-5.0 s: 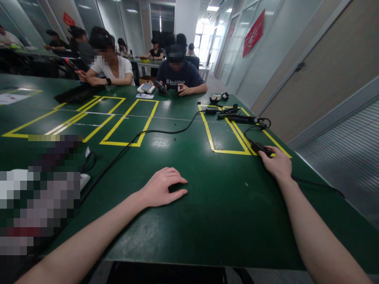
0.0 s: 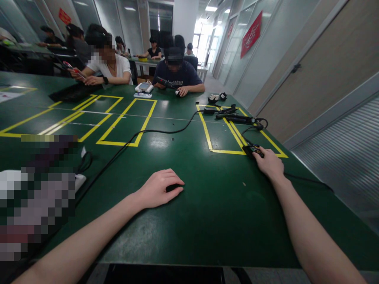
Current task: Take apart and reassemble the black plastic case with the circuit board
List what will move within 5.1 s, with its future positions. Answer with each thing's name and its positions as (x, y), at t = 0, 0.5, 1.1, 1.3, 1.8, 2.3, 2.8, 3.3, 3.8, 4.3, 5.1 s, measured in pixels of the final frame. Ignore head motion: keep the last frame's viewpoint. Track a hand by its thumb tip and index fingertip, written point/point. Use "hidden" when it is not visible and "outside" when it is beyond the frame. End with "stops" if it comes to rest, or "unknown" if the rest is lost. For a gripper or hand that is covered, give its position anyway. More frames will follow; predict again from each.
green circuit board with black power cord: (256, 150) (189, 179) (184, 192) (186, 189) (186, 188) (185, 186) (185, 184) (184, 180) (185, 181) (186, 180) (187, 193)
black plastic case top half: (249, 148) (189, 167) (188, 168) stops
black plastic case bottom half: (249, 153) (192, 191) (187, 202) stops
left hand: (182, 188)/(185, 188) (182, 185)/(186, 182) (183, 201)/(188, 180) (183, 199)/(187, 183) (183, 198)/(185, 183) (183, 195)/(188, 172) (183, 189)/(189, 176) (175, 179)/(178, 179) (175, 180)/(176, 182) (176, 180)/(177, 182) (170, 192)/(173, 194)
right hand: (251, 151)/(254, 148) (194, 185)/(186, 172) (188, 199)/(180, 185) (192, 195)/(187, 186) (195, 191)/(193, 188) (193, 190)/(193, 191) (190, 192)/(187, 180) (192, 183)/(189, 177) (195, 182)/(191, 182) (195, 177)/(193, 177) (201, 190)/(202, 193)

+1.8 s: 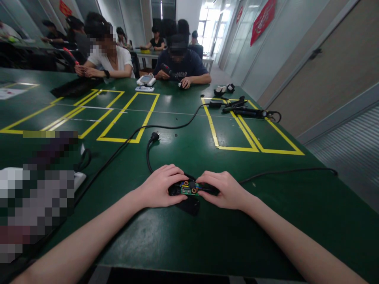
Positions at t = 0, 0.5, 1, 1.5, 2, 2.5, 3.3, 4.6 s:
green circuit board with black power cord: (189, 188) (189, 185) (188, 184) (187, 178) (188, 180) (190, 179) (190, 193) (190, 179)
black plastic case bottom half: (189, 206) (189, 206) (189, 206) (189, 206) (189, 206) (189, 206) (189, 206) (190, 186)
left hand: (186, 197)/(189, 182) (186, 194)/(192, 170) (186, 188)/(192, 175) (178, 178)/(181, 178) (178, 178)/(179, 180) (178, 178)/(180, 180) (172, 192)/(175, 194) (176, 178)/(178, 179)
right hand: (199, 191)/(197, 188) (197, 189)/(197, 190) (194, 192)/(190, 178) (195, 182)/(193, 175) (200, 181)/(194, 180) (199, 176)/(197, 175) (206, 190)/(206, 193) (203, 174)/(208, 181)

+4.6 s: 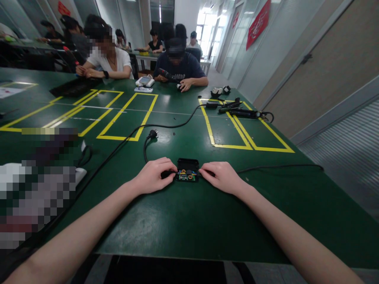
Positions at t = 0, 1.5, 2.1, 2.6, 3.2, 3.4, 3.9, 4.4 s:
black plastic case top half: (188, 164) (187, 164) (188, 164) (187, 167) (187, 175) (188, 175) (188, 176) (188, 178)
left hand: (173, 174)/(176, 175) (179, 183)/(181, 169) (178, 182)/(184, 160) (178, 182)/(182, 167) (181, 180)/(186, 171) (184, 180)/(185, 174) stops
right hand: (200, 171)/(204, 177) (198, 170)/(194, 172) (200, 170)/(191, 161) (198, 175)/(194, 170) (192, 182)/(195, 179) (191, 182)/(193, 178) (192, 181)/(187, 174) (193, 181)/(188, 177)

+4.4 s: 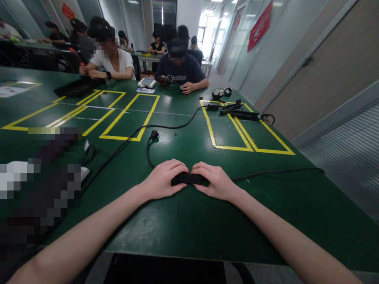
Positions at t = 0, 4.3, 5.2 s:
black plastic case top half: (189, 178) hidden (177, 172)
black plastic case bottom half: (189, 184) hidden (179, 192)
left hand: (185, 182)/(189, 176) (183, 182)/(187, 178) (137, 175)/(121, 153)

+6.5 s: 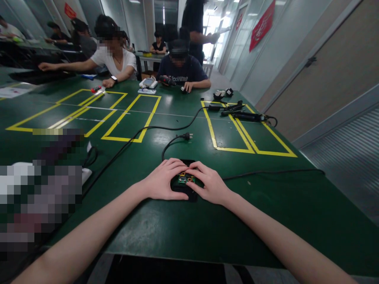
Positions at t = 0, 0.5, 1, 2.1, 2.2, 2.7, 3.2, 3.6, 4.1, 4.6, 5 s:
green circuit board with black power cord: (187, 179) (186, 179) (186, 177) (187, 189) (187, 188) (186, 184) stops
left hand: (187, 198)/(191, 171) (180, 177)/(181, 172) (179, 171)/(180, 169) (176, 174)/(160, 184) (175, 174)/(160, 183) (173, 168)/(157, 178) (177, 173)/(163, 182) (179, 174)/(168, 183) (183, 193)/(182, 168) (180, 187)/(183, 174) (180, 187)/(182, 176)
right hand: (188, 182)/(183, 175) (191, 184)/(186, 174) (199, 177)/(198, 177) (201, 182)/(203, 188) (201, 181)/(203, 187) (201, 180)/(201, 184) (200, 179)/(205, 187) (201, 182)/(202, 183) (201, 181)/(191, 163) (199, 177)/(190, 171) (198, 175)/(193, 174)

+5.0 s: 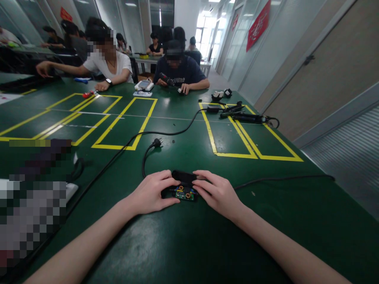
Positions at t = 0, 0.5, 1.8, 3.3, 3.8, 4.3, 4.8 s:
black plastic case top half: (184, 177) (183, 185) (185, 191) (184, 193) (188, 192) (186, 190) (183, 192)
left hand: (177, 200)/(179, 187) (176, 198)/(172, 184) (176, 199)/(183, 188) (186, 205)/(190, 181) (187, 200)/(192, 181) (186, 196)/(184, 185) (187, 199)/(183, 191)
right hand: (197, 186)/(191, 185) (200, 190)/(188, 185) (191, 203)/(189, 193) (191, 199)/(186, 189) (190, 200)/(188, 193) (191, 199)/(193, 197) (190, 200)/(185, 189)

